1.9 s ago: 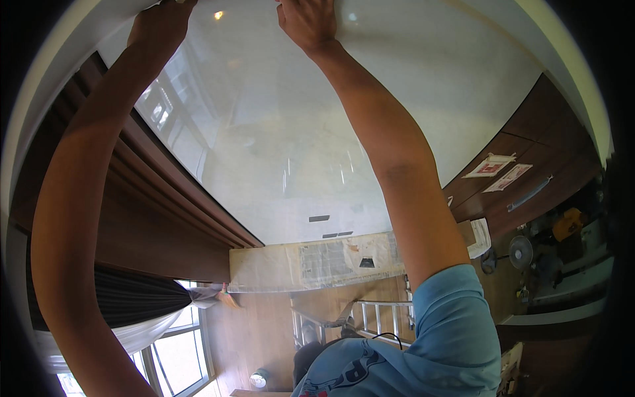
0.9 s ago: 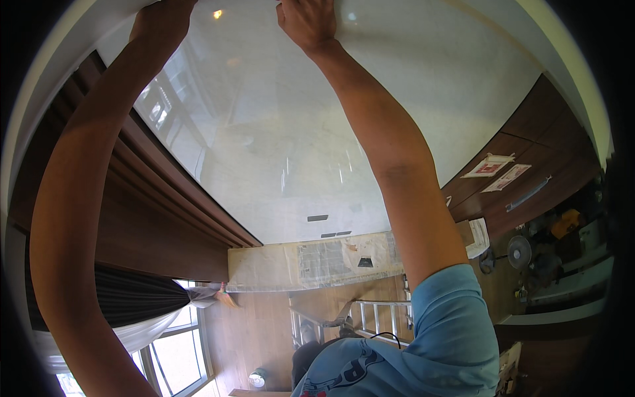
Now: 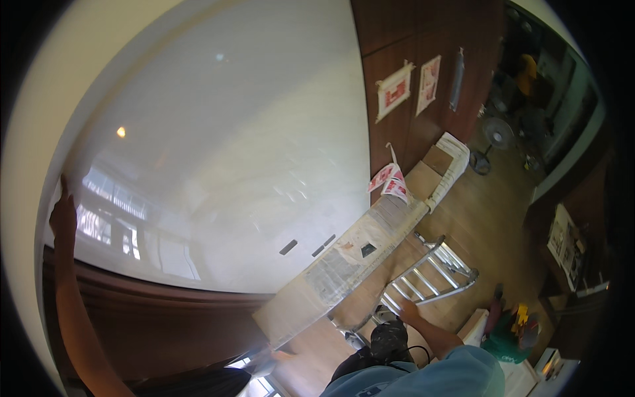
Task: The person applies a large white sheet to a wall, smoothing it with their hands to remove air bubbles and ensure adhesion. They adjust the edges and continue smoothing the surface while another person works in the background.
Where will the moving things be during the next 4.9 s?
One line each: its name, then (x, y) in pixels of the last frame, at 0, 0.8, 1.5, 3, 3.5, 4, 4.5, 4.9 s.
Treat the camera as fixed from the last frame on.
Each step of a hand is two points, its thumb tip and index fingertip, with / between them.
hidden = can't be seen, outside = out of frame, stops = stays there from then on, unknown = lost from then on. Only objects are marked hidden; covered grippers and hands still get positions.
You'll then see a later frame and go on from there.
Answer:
strip of beige masking tape: hidden hidden hidden hidden hidden (62, 227) (58, 243) (68, 179)
left hand: (68, 197)/(62, 175) (54, 201)/(62, 181) (63, 219)/(58, 197) (80, 179)/(68, 162) (62, 213)/(43, 200) (64, 266)/(57, 247) (61, 262)/(55, 255) (62, 251)/(56, 244)
right hand: (398, 311)/(398, 304) (415, 317)/(418, 318) outside (98, 156)/(93, 154) (95, 161)/(83, 151) (94, 162)/(81, 153) (99, 152)/(94, 156) (98, 151)/(93, 156)

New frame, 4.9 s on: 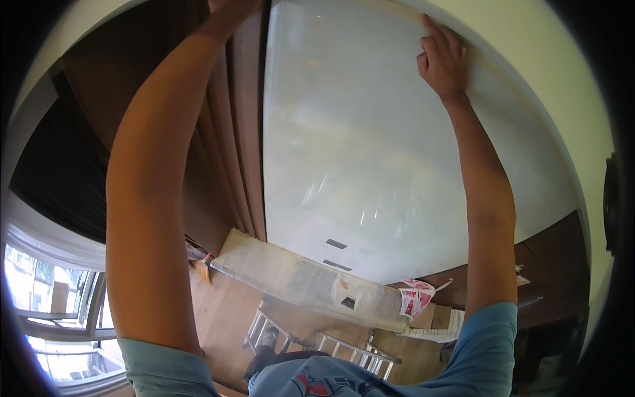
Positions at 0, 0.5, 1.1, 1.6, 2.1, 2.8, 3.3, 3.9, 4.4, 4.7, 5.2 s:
roll of beige masking tape: hidden hidden hidden hidden (261, 101) hidden outside hidden hidden hidden hidden
strip of beige masking tape: (382, 5) (354, 21) (306, 56) (302, 61) (337, 55) (398, 52) (400, 52) (368, 64) (341, 76) (335, 70) (349, 39)
left hand: (257, 2)/outside (235, 14)/outside (303, 63)/(301, 59) (300, 72)/(298, 68) (276, 68)/(279, 75) unknown
right hand: (429, 49)/(428, 46) (416, 54)/(417, 47) (312, 85)/(308, 68) (298, 77)/(311, 75) (330, 88)/(337, 87) (355, 110)/(343, 95) (363, 110)/(351, 98) (367, 101)/(348, 85) (366, 96)/(345, 82) (360, 94)/(339, 78) (362, 88)/(350, 41)

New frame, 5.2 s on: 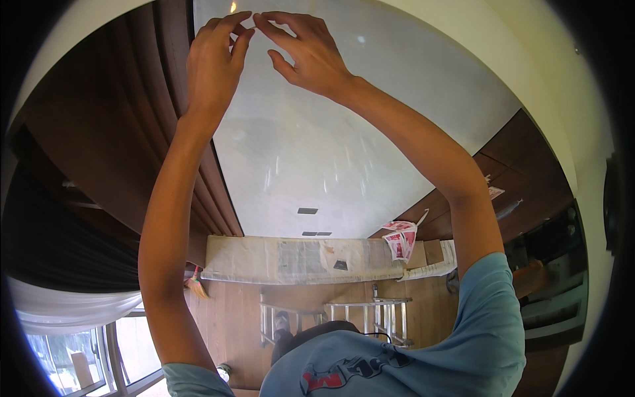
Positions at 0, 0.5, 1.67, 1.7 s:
strip of beige masking tape: (254, 20) (210, 8) (221, 12) (221, 12)
left hand: (249, 32)/(250, 16) (178, 21)/(170, 16) (186, 31)/(179, 28) (184, 31)/(179, 28)
right hand: (274, 53)/(255, 21) (336, 17)/outside (333, 22)/(333, 6) (333, 24)/(333, 7)

